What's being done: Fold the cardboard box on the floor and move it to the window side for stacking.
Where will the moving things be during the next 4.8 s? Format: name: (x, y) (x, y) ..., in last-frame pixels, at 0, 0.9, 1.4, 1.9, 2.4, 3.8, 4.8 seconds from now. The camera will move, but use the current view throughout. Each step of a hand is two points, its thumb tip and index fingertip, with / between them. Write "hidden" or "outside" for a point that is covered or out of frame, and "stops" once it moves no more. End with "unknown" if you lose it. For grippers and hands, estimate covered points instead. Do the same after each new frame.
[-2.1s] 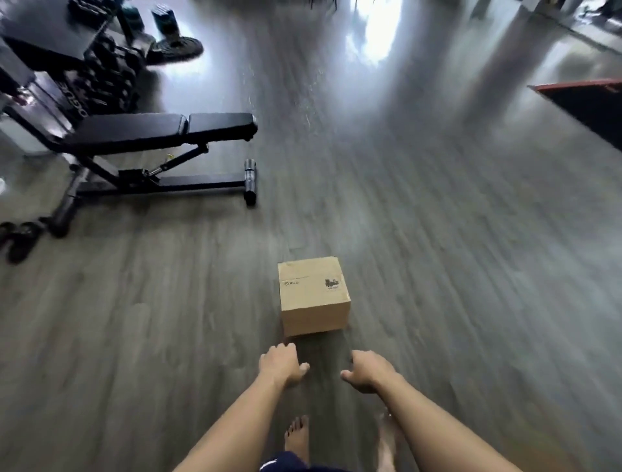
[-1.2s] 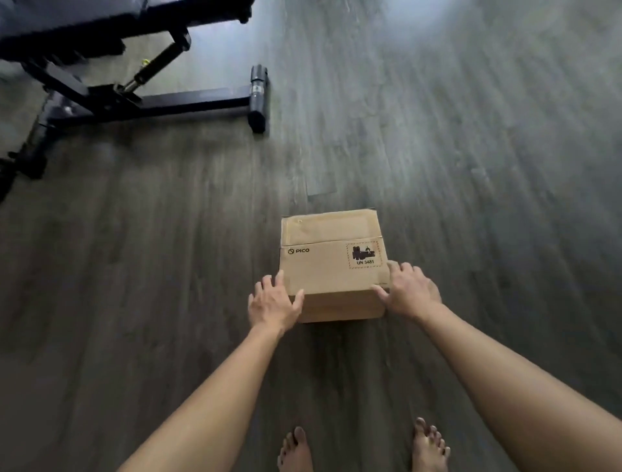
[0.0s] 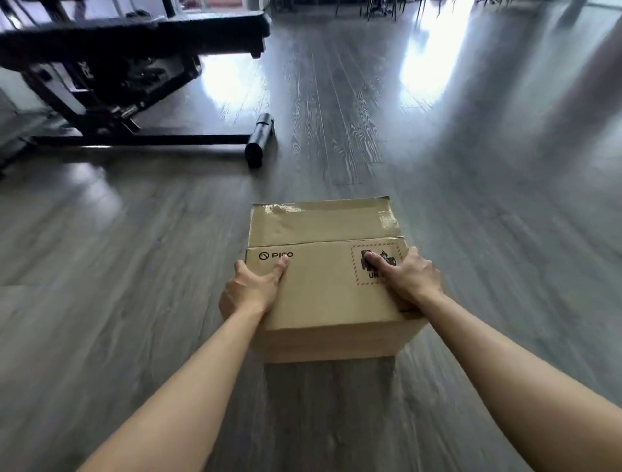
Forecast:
brown PICO cardboard box: (330, 277) (333, 289) (335, 297) (339, 312) (338, 312) (335, 308) (340, 299)
left hand: (284, 256)/(247, 272) (280, 323)/(271, 313) (286, 328)/(246, 289) (299, 314)/(279, 312) (327, 390)/(315, 335) (295, 347)/(243, 300) (305, 303)/(253, 256)
right hand: (368, 253)/(404, 254) (401, 325)/(407, 296) (404, 321)/(423, 275) (364, 317)/(369, 301) (347, 405)/(354, 344) (423, 321)/(460, 293) (426, 283)/(468, 253)

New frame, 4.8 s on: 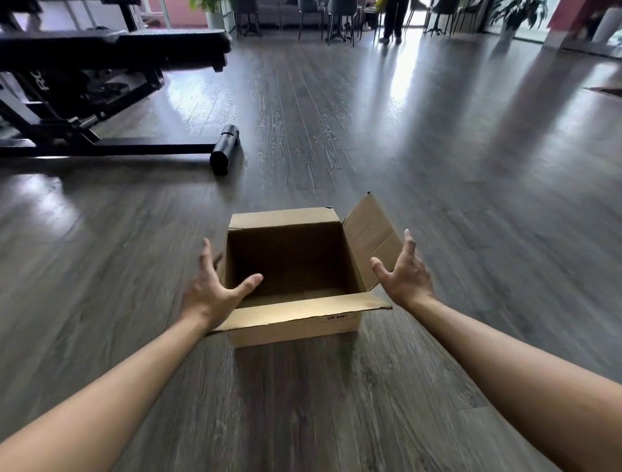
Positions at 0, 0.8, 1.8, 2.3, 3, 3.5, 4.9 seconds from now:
brown PICO cardboard box: (295, 275) (289, 286) (291, 274) (290, 271) (293, 299) (295, 310) (301, 322)
left hand: (263, 280)/(215, 242) (283, 320)/(256, 285) (262, 241)/(247, 243) (262, 272)/(243, 254) (263, 309)/(241, 285) (244, 258)/(221, 257) (287, 319)/(266, 282)
right hand: (372, 259)/(405, 231) (304, 313)/(317, 272) (309, 253)/(333, 224) (321, 259)/(350, 240) (328, 289)/(355, 265) (333, 304)/(361, 277) (335, 302)/(350, 263)

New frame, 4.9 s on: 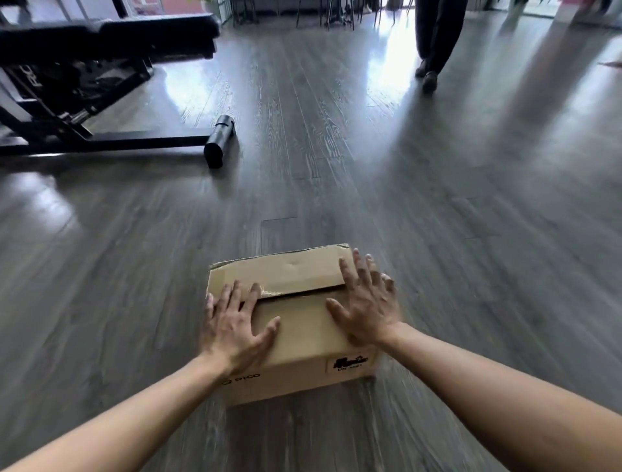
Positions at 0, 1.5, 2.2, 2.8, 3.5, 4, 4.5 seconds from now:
brown PICO cardboard box: (292, 319) (295, 320) outside hidden hidden hidden hidden
left hand: (276, 317)/(255, 278) (243, 298)/(233, 320) outside unknown
right hand: (328, 298)/(344, 256) (342, 282)/(359, 304) outside unknown

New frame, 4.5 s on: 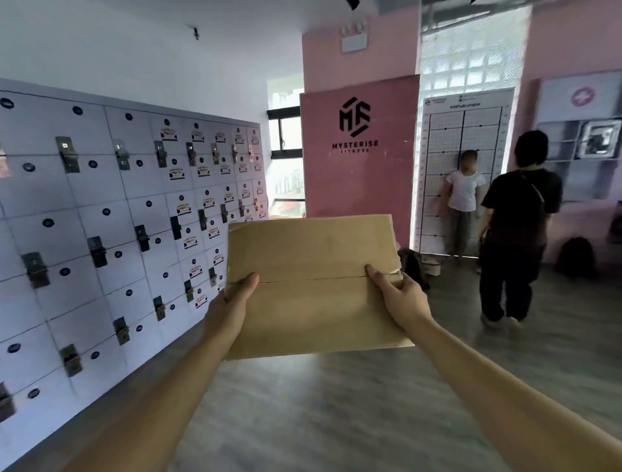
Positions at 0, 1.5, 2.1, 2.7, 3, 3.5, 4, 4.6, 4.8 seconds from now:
brown PICO cardboard box: (315, 286) (297, 195) (285, 188) (282, 186) (283, 184) (280, 182) (284, 183) stops
left hand: (255, 268)/(246, 277) (279, 190)/(276, 198) (270, 185)/(267, 191) (271, 183)/(270, 189) (273, 182)/(271, 187) (271, 180)/(270, 185) (276, 180)/(275, 185) stops
right hand: (367, 261)/(373, 271) (313, 188)/(317, 195) (298, 183)/(300, 189) (293, 182)/(296, 186) stops

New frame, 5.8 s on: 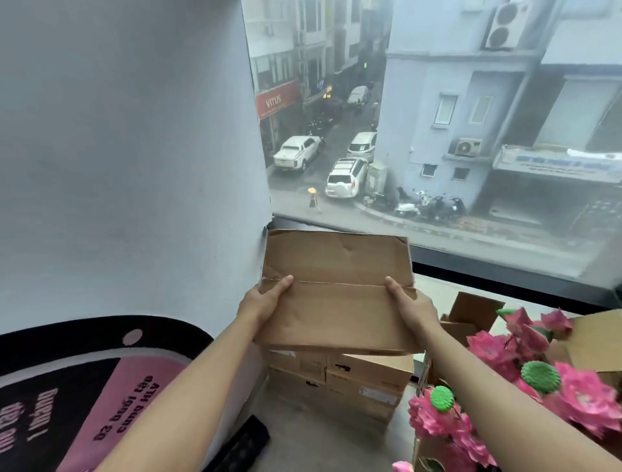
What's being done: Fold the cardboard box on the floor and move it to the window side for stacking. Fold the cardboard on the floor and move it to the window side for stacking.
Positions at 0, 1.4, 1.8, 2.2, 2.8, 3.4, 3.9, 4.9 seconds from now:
brown PICO cardboard box: (337, 291) (335, 279) (319, 275) (291, 273) (284, 271) hidden hidden hidden
left hand: (293, 273)/(283, 282) (328, 304)/(320, 280) (310, 302)/(304, 280) (281, 299)/(277, 277) (344, 310)/(349, 296) outside outside unknown
right hand: (388, 274)/(389, 290) (370, 306)/(382, 318) (348, 303)/(359, 309) (320, 303)/(330, 302) (364, 321)/(380, 324) outside outside unknown

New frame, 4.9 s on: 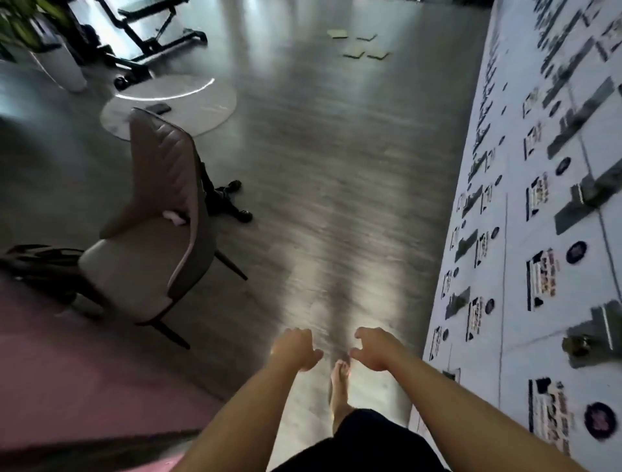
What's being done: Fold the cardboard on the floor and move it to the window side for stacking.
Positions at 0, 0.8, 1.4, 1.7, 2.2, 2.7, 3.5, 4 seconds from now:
left hand: (322, 350)/(305, 337) (288, 185)/(279, 190) (319, 106)/(312, 111) (328, 80)/(322, 87) (329, 47)/(325, 53) (346, 26)/(342, 32) (350, 4)/(347, 9) outside
right hand: (351, 352)/(357, 341) (310, 180)/(316, 182) (339, 108)/(346, 113) (348, 81)/(354, 86) (343, 45)/(348, 50) (362, 35)/(366, 40) (360, 7)/(364, 12) outside

